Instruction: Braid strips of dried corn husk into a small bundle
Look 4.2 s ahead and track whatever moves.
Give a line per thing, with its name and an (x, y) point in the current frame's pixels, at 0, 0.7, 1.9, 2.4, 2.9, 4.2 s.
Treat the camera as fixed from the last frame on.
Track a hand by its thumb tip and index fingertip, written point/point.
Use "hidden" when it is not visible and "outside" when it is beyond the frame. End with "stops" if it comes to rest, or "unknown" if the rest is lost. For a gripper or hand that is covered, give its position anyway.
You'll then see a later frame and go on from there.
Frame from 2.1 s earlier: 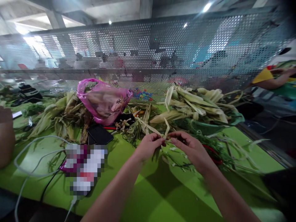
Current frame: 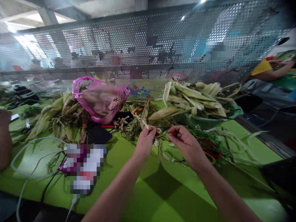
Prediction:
braided bundle of corn husk strips: (159, 134) (162, 136) (164, 136) stops
left hand: (157, 129)/(156, 132) (163, 131)/(163, 134) (164, 133)/(162, 137) (163, 130)/(160, 135) (165, 131)/(164, 135) (169, 139)/(167, 139)
right hand: (168, 136)/(169, 133) (163, 139)/(163, 137) (163, 140)/(167, 139) (165, 138)/(168, 136) (169, 135)/(171, 134) (170, 134)/(169, 135)

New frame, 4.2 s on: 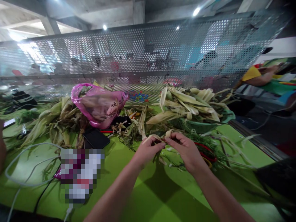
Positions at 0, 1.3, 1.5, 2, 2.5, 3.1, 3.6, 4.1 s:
left hand: (165, 144)/(164, 144) (173, 155)/(170, 157) (170, 146)/(167, 149) (157, 134)/(157, 139) (161, 140)/(159, 139) (164, 147)/(160, 147) (164, 145)/(161, 146) (162, 145)/(161, 146)

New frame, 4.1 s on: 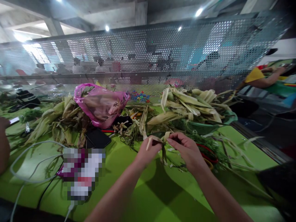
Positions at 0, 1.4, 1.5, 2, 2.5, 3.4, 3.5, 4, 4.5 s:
braided bundle of corn husk strips: (163, 141) (162, 139) (162, 140) (162, 140) (163, 141) (157, 140) (156, 140) (155, 140) (160, 141)
left hand: (163, 145)/(162, 146) (164, 142)/(161, 143) (165, 142)/(162, 143) (170, 143)/(162, 145) (165, 141)/(163, 145) (157, 136)/(156, 139) (157, 136)/(156, 140) (156, 137)/(156, 141) (161, 138)/(160, 144)
right hand: (167, 138)/(167, 139) (165, 139)/(165, 139) (163, 140)/(164, 140) (163, 139)/(166, 143) (166, 140)/(165, 141) (160, 142)/(160, 142) (159, 142)/(160, 142) (158, 143)/(157, 142) (164, 139)/(165, 139)

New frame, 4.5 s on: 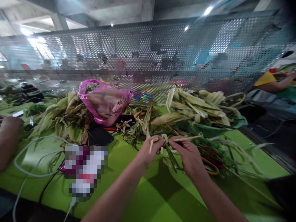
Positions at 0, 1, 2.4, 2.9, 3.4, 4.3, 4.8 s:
braided bundle of corn husk strips: (166, 142) (165, 138) (159, 140) (156, 141) (152, 141) (164, 141) (166, 142)
left hand: (167, 139)/(165, 145) (161, 135)/(165, 137) (166, 138)/(160, 139) (160, 140)/(159, 142) (158, 137)/(156, 140) (170, 142)/(163, 141) (168, 148)/(168, 147)
right hand: (170, 140)/(170, 140) (169, 141)/(171, 139) (170, 143)/(167, 135) (168, 143)/(167, 141) (154, 157)/(150, 155) (171, 141)/(171, 141) (171, 144)/(171, 134)

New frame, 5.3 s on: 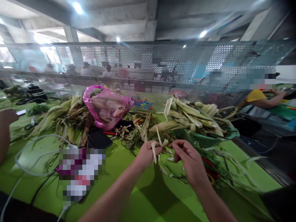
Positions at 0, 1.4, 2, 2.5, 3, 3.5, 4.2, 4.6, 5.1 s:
braided bundle of corn husk strips: (162, 146) (161, 153) (165, 152) (164, 152) (164, 155) (163, 154) stops
left hand: (167, 147)/(163, 151) (162, 163)/(163, 163) (170, 158)/(170, 159) (164, 158)/(166, 163) (165, 163)/(166, 167) (162, 162)/(165, 167) (161, 159)/(159, 160) (161, 161)/(159, 162) (164, 161)/(161, 162)
right hand: (173, 144)/(172, 145) (162, 152)/(164, 149) (164, 148)/(166, 150) (171, 147)/(174, 146) (168, 148)/(168, 147) (164, 151)/(164, 145) (167, 151)/(166, 154) (164, 154)/(163, 157) (165, 154)/(158, 150)

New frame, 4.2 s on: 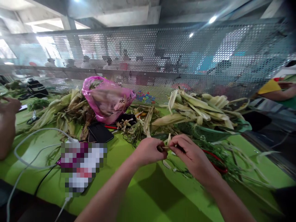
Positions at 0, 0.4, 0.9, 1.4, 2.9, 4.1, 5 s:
braided bundle of corn husk strips: (166, 147) (164, 149) (165, 148) (157, 140) (157, 139) (168, 148) (163, 139)
left hand: (165, 153)/(162, 155) (165, 156)/(163, 157) (168, 156)/(165, 156) (163, 133)/(162, 135) (162, 129)/(161, 138) (179, 159)/(176, 162) (167, 136)/(170, 139)
right hand: (172, 145)/(171, 148) (169, 148)/(167, 151) (170, 148)/(162, 144) (165, 148)/(164, 148) (173, 141)/(173, 144) (170, 144)/(170, 146) (173, 141)/(174, 146)

